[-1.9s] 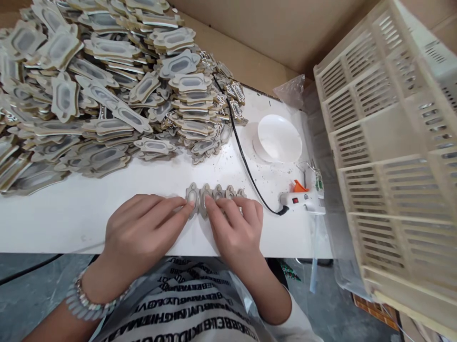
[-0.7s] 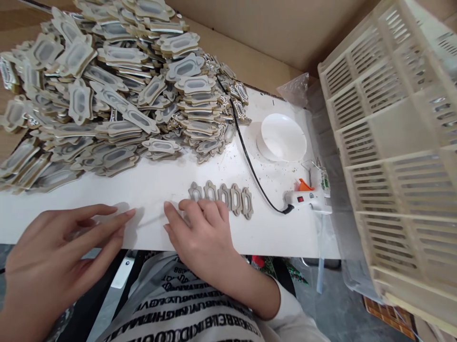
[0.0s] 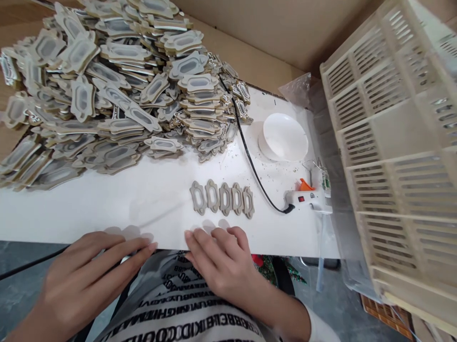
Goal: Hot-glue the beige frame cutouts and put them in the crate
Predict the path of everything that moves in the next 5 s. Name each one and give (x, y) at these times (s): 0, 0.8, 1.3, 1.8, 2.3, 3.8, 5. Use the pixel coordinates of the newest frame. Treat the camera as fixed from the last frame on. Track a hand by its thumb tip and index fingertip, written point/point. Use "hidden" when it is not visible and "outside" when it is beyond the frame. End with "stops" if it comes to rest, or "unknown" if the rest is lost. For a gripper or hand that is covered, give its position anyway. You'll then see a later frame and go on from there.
left hand: (126, 255)/(157, 254) (155, 235)/(168, 230) (151, 233)/(167, 228) (164, 245)/(176, 253) (221, 213)/(222, 195) (149, 227)/(160, 217) (169, 225)/(177, 221)
right hand: (189, 249)/(186, 236) (237, 206)/(231, 205) (236, 202)/(226, 203) (213, 242)/(206, 233) (256, 206)/(245, 204) (166, 242)/(171, 218) (258, 203)/(249, 206)

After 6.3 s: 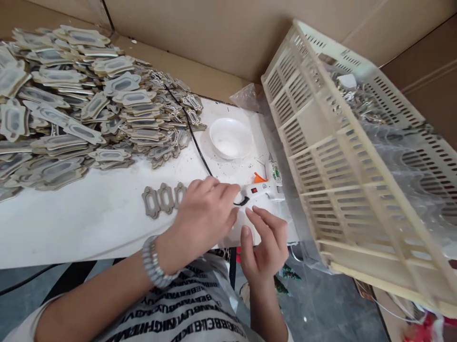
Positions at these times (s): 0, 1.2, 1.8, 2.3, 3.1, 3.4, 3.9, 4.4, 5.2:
white hot glue gun with orange trigger: (268, 184) (313, 188) (266, 168) (248, 164) (248, 153) (255, 158) (233, 184) (235, 183) (240, 178)
beige frame cutout: (151, 202) (151, 202) (151, 202) (148, 204) (203, 171) (168, 140) (145, 130) (143, 132) (140, 131)
left hand: (231, 204)/(233, 195) (247, 227)/(247, 210) (147, 208)/(143, 191) (149, 209)/(141, 193) (210, 176)/(207, 164) (175, 139)/(166, 134) (144, 129)/(141, 116) (144, 133)/(140, 114) (139, 130)/(134, 113)
right hand: (247, 225)/(244, 210) (282, 195)/(262, 184) (236, 179)/(237, 181) (213, 173)/(220, 176) (206, 173)/(212, 162) (224, 167)/(218, 169) (208, 191)/(214, 192) (206, 189)/(210, 193) (209, 185)/(215, 186)

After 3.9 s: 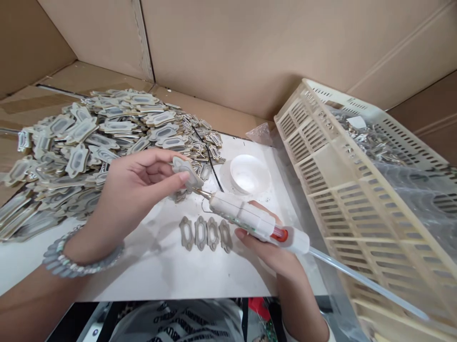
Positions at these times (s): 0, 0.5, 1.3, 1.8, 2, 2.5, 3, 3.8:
white hot glue gun with orange trigger: (253, 219) (255, 218) (260, 214) (269, 224) (261, 229) (255, 229) stops
beige frame cutout: (187, 175) (187, 178) (184, 176) (196, 192) (198, 196) stops
left hand: (189, 176)/(185, 163) (189, 179)/(188, 165) (184, 177)/(182, 162) (200, 191)/(203, 182) (200, 197)/(203, 183) (203, 198)/(204, 187) (204, 199)/(205, 188) (203, 199)/(205, 193)

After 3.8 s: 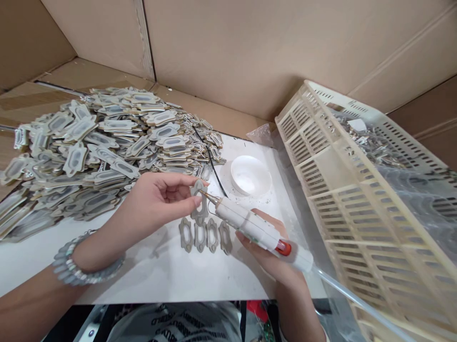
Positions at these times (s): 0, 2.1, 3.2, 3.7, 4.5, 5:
white hot glue gun with orange trigger: (257, 231) (304, 208) (247, 232) (246, 230) (260, 220) (269, 213)
beige frame cutout: (199, 200) (210, 173) stops
beige frame cutout: (186, 235) hidden (192, 186) (192, 187) (197, 189) (225, 222)
right hand: (237, 235)/(248, 241) (268, 208)/(263, 209) (241, 228)/(232, 229) (242, 228)/(233, 230) (245, 220)/(245, 228) (234, 230)/(229, 218)

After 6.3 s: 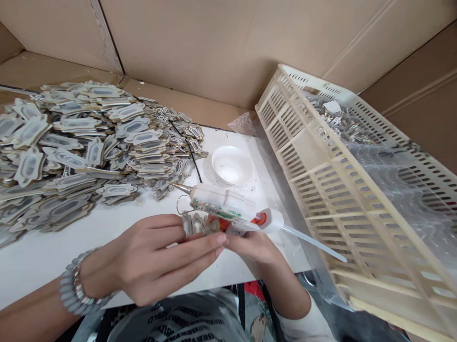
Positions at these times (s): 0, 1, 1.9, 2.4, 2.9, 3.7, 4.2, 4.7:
white hot glue gun with orange trigger: (240, 210) (239, 222) (223, 226) (226, 223) (254, 194) (256, 184) stops
beige frame cutout: (200, 224) (163, 180) (166, 181) (166, 180) (163, 183) (179, 184) (198, 170) (195, 173)
left hand: (188, 252)/(225, 253) (164, 184)/(167, 176) (164, 192)/(171, 188) (160, 190)/(166, 189) (170, 183)/(168, 173) (180, 186)/(177, 180) (196, 171)/(200, 167) (171, 226)/(194, 218)

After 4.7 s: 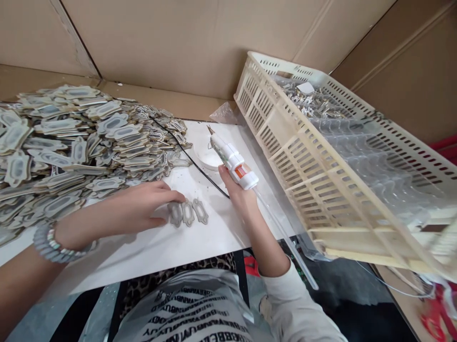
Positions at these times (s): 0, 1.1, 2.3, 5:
white hot glue gun with orange trigger: (233, 162) (204, 205) (204, 205) (216, 200)
beige frame cutout: (175, 213) (146, 171) (143, 173) (129, 168)
left hand: (161, 212)/(182, 203) (135, 183)/(141, 175) (136, 183)/(142, 178) (147, 171)/(138, 158)
right hand: (220, 166)/(226, 177) (202, 198)/(196, 203) (204, 201)/(198, 206) (197, 202)/(201, 206)

